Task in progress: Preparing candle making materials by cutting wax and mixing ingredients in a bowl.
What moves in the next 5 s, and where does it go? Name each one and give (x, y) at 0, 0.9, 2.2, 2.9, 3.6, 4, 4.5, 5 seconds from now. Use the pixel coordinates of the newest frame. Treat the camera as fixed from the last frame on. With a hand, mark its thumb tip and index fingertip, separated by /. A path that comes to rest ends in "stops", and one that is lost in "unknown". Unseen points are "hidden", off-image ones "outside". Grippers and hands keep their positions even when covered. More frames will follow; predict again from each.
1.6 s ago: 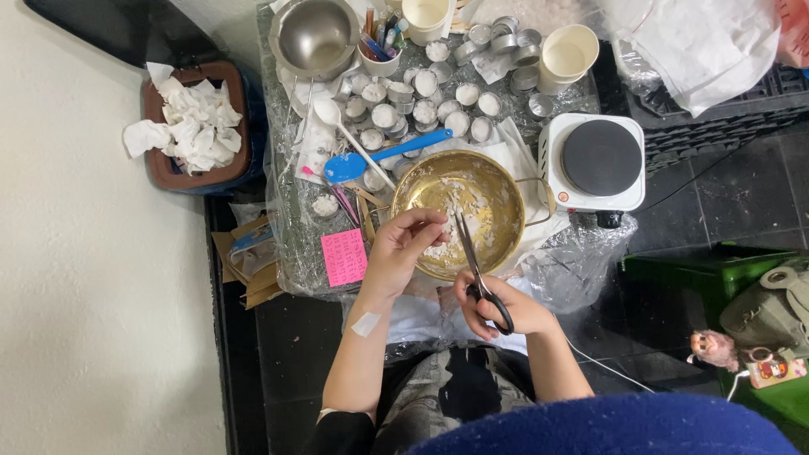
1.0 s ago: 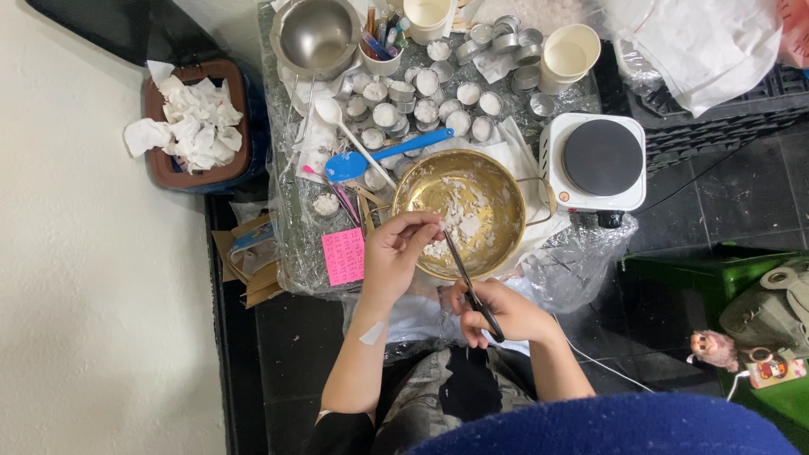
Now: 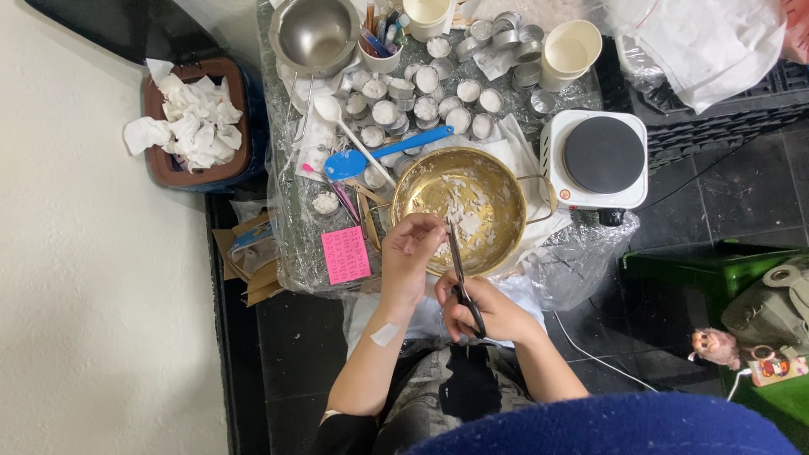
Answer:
black-handled scissors: (461, 282) (458, 278) (463, 289) (496, 233) (467, 217) (524, 208) (453, 205) (512, 182)
small white wax piece: (447, 227) (446, 229) (432, 235) (442, 235) (444, 241) hidden hidden hidden
left hand: (440, 232)/(439, 223) (439, 234)/(437, 224) (427, 234)/(425, 226) (438, 241)/(439, 232) (436, 246)/(437, 237) (325, 204)/(321, 200) (375, 202)/(366, 190) (455, 217)/(450, 198)
right hand: (456, 311)/(448, 304) (450, 307)/(459, 302) (450, 316)/(470, 314) (461, 250)/(460, 248) (443, 239)/(441, 238) (491, 214)/(504, 208) (473, 228)/(479, 205) (469, 195)/(487, 191)

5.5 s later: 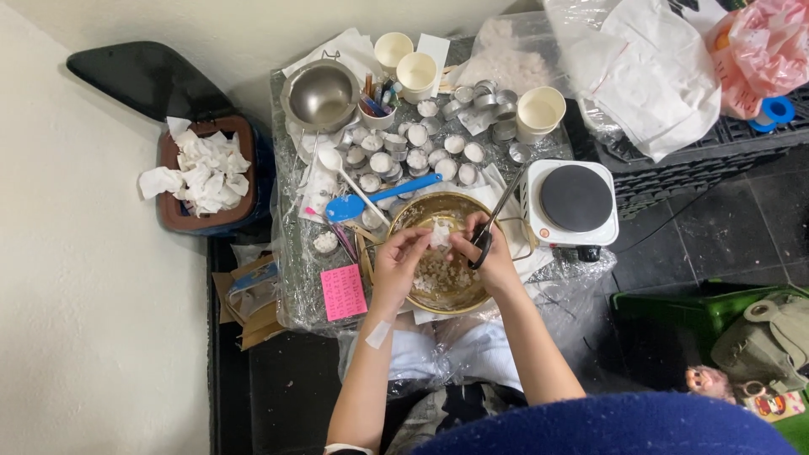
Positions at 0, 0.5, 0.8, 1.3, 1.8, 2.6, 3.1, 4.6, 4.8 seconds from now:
black-handled scissors: (492, 221) (497, 221) (495, 221) (496, 223) (489, 226) (475, 230) (472, 231) (500, 263) (502, 259)
flat white wax chunk: (440, 235) (443, 241) (432, 232) (437, 238) (431, 236) (433, 236) (439, 241) (455, 270) (453, 269)
left hand: (426, 242)/(428, 233) (431, 254)/(431, 245) (422, 246)/(419, 239) (433, 251)/(427, 244) (428, 250)/(423, 240) (425, 248)/(420, 240) (436, 255)/(432, 237) (455, 277)/(461, 268) (459, 286)/(458, 261)
right hand: (453, 238)/(469, 230) (458, 235)/(475, 228) (454, 237)/(471, 227) (452, 240)/(471, 230) (459, 237)/(466, 230) (451, 241)/(452, 241) (448, 243)/(447, 241) (459, 273)/(466, 266) (461, 268)/(467, 265)

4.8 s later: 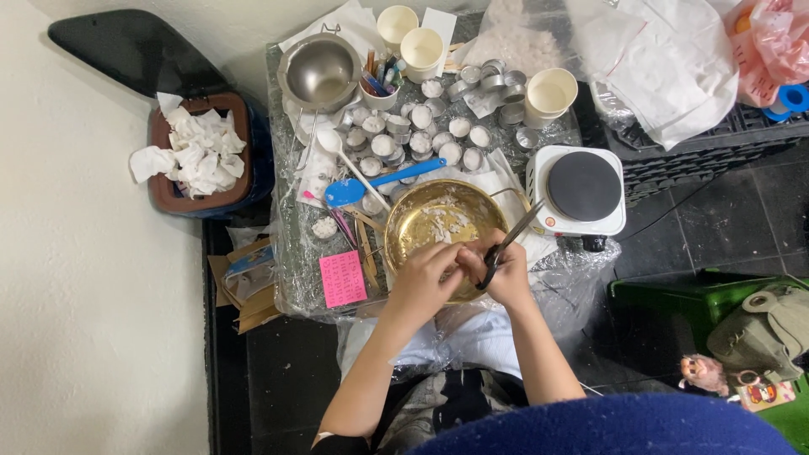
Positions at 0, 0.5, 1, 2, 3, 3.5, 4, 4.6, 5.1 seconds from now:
black-handled scissors: (504, 244) (480, 249) (491, 267) (512, 240) (507, 240) (456, 237) (386, 256) (346, 254) (366, 260)
left hand: (460, 272)/(459, 246) (447, 261)/(442, 264) (441, 247)/(439, 266) (459, 272)/(456, 268) (448, 258)/(442, 233) (460, 251)/(463, 246) (373, 235)/(386, 230) (352, 268)/(338, 245) (366, 262)/(359, 245)
right hand: (462, 253)/(468, 249) (453, 260)/(456, 261) (458, 265)/(465, 258) (469, 259)/(481, 235) (472, 251)/(489, 226) (449, 279)/(455, 234) (507, 253)/(487, 235) (493, 258)/(520, 233) (497, 265)/(508, 233)

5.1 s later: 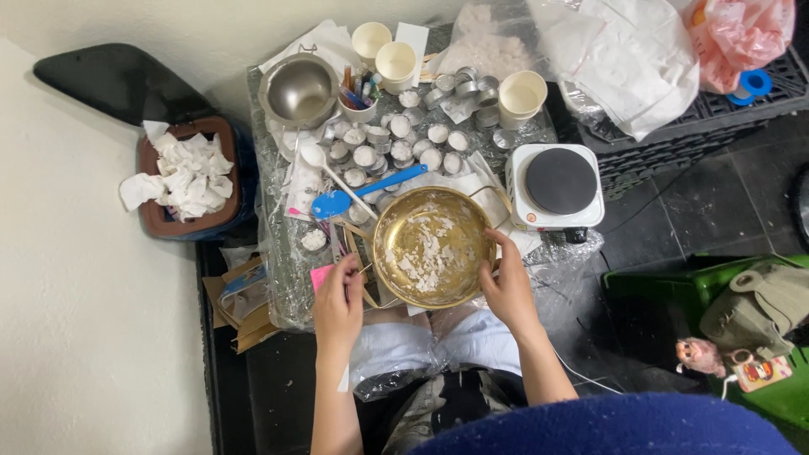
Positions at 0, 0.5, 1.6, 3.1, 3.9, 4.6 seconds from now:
gold two-handled pot: (434, 246) (430, 246) (526, 172) (557, 147) (456, 202) (442, 225)
left hand: (354, 270)/(345, 254) (369, 281)/(365, 257) (441, 200)/(441, 178) (459, 156)/(467, 146) (362, 215)/(372, 203) (342, 215)/(358, 204)
right hand: (483, 262)/(490, 230) (594, 214)/(596, 207) (602, 173)/(598, 159) (608, 242)/(609, 220) (470, 199)/(438, 190) (462, 214)/(433, 207)

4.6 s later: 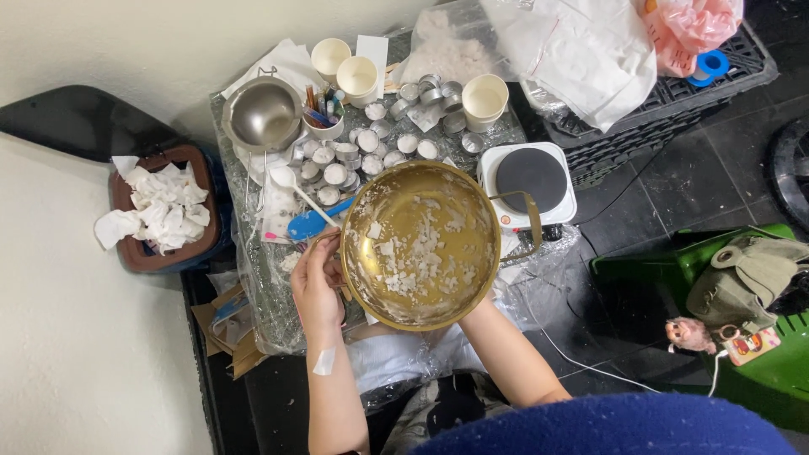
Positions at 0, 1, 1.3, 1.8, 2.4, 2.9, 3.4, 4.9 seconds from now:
gold two-handled pot: (421, 245) (329, 213) (325, 216) (358, 213) (406, 237) (399, 237) (507, 158) (547, 163)
white paper towel: hidden (435, 238) (435, 239) (480, 250) stops
left hand: (319, 245)/(334, 230) (235, 256)/(250, 235) (232, 260)/(246, 239) (269, 252)/(281, 233) (310, 245)/(321, 232) (303, 241)/(318, 227) (409, 163)/(424, 151) (443, 265)/(433, 247)
right hand: (441, 229)/(412, 224) (434, 225)/(433, 235) (438, 222)/(436, 231) (444, 220)/(437, 199) (448, 214)/(419, 211) (457, 229)/(428, 223) (552, 244)/(549, 237) (529, 263)/(523, 253)

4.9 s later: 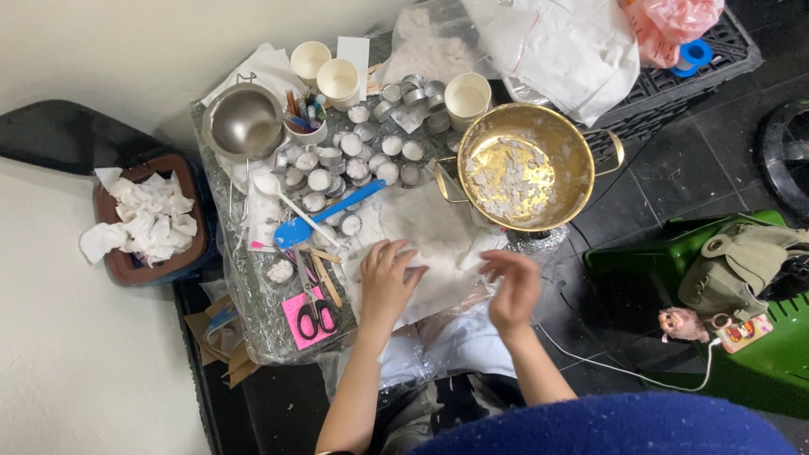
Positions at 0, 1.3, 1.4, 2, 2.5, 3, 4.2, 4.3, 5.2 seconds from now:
white paper towel: (436, 248) (375, 270) (370, 269) (379, 262) (382, 265) (387, 264) (378, 262) stops
left hand: (425, 270)/(414, 253) (372, 268)/(376, 251) (374, 278)/(385, 253) (387, 286)/(383, 269) (387, 281)/(381, 274) (392, 283)/(396, 279) (390, 273)/(360, 248) (396, 283)/(376, 255) (354, 242)/(347, 212)
right hand: (508, 265)/(502, 256) (406, 259)/(411, 256) (407, 256)/(411, 258) (399, 278)/(405, 274) (406, 273)/(411, 271) (402, 280)/(406, 278) (404, 260)/(402, 245) (398, 276)/(390, 254) (386, 267)/(386, 228)

